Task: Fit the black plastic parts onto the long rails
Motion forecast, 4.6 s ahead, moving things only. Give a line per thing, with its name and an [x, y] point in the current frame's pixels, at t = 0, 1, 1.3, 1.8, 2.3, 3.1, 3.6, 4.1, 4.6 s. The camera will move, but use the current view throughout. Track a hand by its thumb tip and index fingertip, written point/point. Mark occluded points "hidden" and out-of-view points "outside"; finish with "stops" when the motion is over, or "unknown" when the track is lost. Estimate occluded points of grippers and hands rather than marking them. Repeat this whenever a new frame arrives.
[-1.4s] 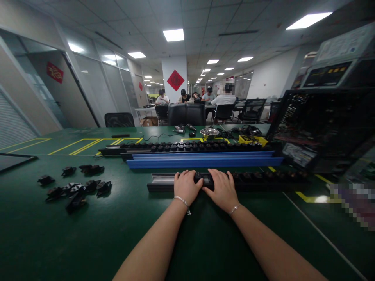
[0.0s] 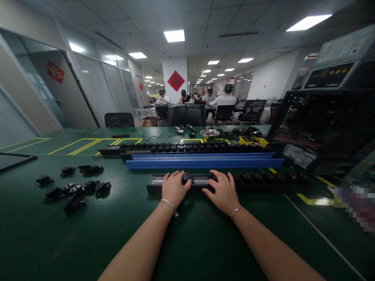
black plastic part: [186, 178] [179, 177] [178, 177] [176, 176] [175, 176] [169, 176] [166, 176] stops
left hand: [189, 180]/[185, 173] [182, 178]/[178, 172] [180, 178]/[177, 172] [179, 177]/[175, 172] [177, 177]/[173, 172] [172, 178]/[169, 173] [169, 177]/[167, 173] [166, 177]/[163, 172] [166, 177]/[160, 171]

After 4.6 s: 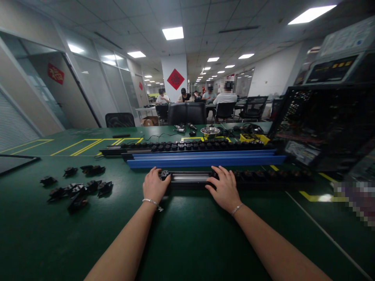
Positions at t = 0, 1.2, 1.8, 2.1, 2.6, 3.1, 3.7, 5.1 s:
black plastic part: [164, 175] [160, 175] [157, 174] [156, 174] [153, 174] [147, 173] [120, 183] [116, 187]
left hand: [167, 176]/[161, 170] [163, 175]/[159, 169] [158, 175]/[156, 168] [158, 175]/[155, 168] [154, 175]/[152, 167] [150, 174]/[146, 168] [127, 180]/[122, 174] [188, 193]/[191, 179]

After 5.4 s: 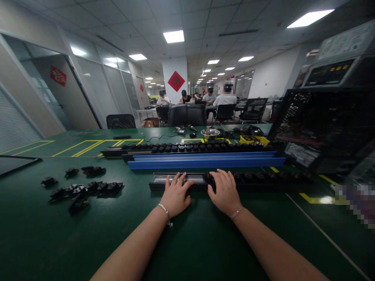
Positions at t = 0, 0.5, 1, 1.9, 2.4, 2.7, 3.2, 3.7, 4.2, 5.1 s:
black plastic part: [210, 179] [205, 178] [197, 178] [191, 176] [188, 177] [184, 177] [180, 176] [176, 176] [173, 176] [166, 175]
left hand: [189, 197]/[194, 183] [187, 199]/[198, 184] [187, 199]/[199, 184] [192, 196]/[196, 178] [189, 194]/[193, 178] [187, 192]/[189, 178] [183, 193]/[186, 176] [178, 190]/[182, 175] [174, 187]/[179, 176] [168, 186]/[173, 176]
right hand: [211, 185]/[210, 174] [209, 187]/[207, 175] [205, 193]/[199, 177] [203, 195]/[194, 178] [204, 193]/[198, 178] stops

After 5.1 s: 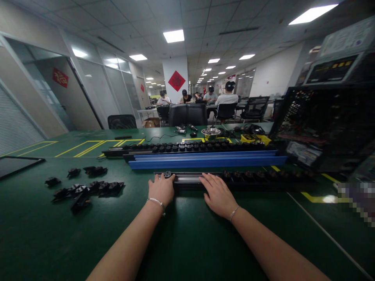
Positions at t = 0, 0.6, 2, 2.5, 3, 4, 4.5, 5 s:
black plastic part: [167, 175] [162, 175] [151, 176] [135, 179] [127, 180] stops
black plastic part: hidden hidden hidden hidden hidden [224, 177] [222, 177] [216, 177]
left hand: [169, 185]/[174, 176] [162, 183]/[168, 176] [151, 188]/[156, 175] [140, 187]/[140, 177] [135, 184]/[135, 177] [188, 190]/[189, 174] stops
right hand: [207, 192]/[199, 178] [207, 192]/[199, 179] [207, 192]/[199, 179] [207, 192]/[200, 179] [207, 192]/[200, 179] [224, 177]/[225, 173] [221, 178]/[221, 173] [216, 181]/[215, 173]

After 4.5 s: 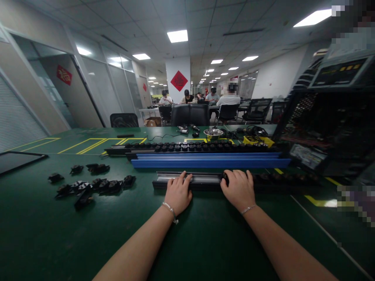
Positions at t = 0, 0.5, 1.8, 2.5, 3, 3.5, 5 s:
black plastic part: [225, 178] [218, 178] [205, 178] [199, 177] [198, 176] [192, 176] [176, 175]
left hand: [190, 191]/[191, 176] [190, 191]/[192, 176] [194, 193]/[204, 181] [197, 192]/[206, 178] [197, 192]/[204, 180] [192, 191]/[198, 180] [177, 188]/[182, 179]
right hand: [224, 179]/[224, 173] [219, 182]/[218, 173] [212, 190]/[207, 176] [212, 192]/[204, 176] [213, 191]/[205, 177] stops

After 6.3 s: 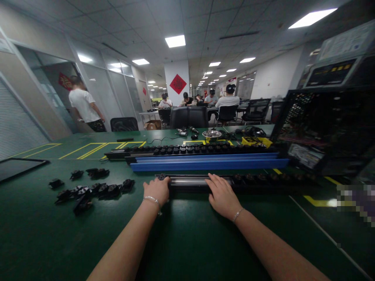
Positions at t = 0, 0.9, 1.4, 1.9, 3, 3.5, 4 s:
black plastic part: [162, 177] [151, 178] [148, 179] [147, 179] hidden [140, 189] [140, 189]
left hand: [165, 187]/[169, 183] [154, 185]/[158, 182] [151, 184]/[155, 181] [150, 184]/[154, 181] unknown
right hand: [212, 193]/[205, 180] [212, 193]/[205, 181] [212, 193]/[205, 181] [213, 193]/[205, 181] [212, 193]/[205, 181] [229, 179]/[227, 172] [231, 179]/[231, 175]

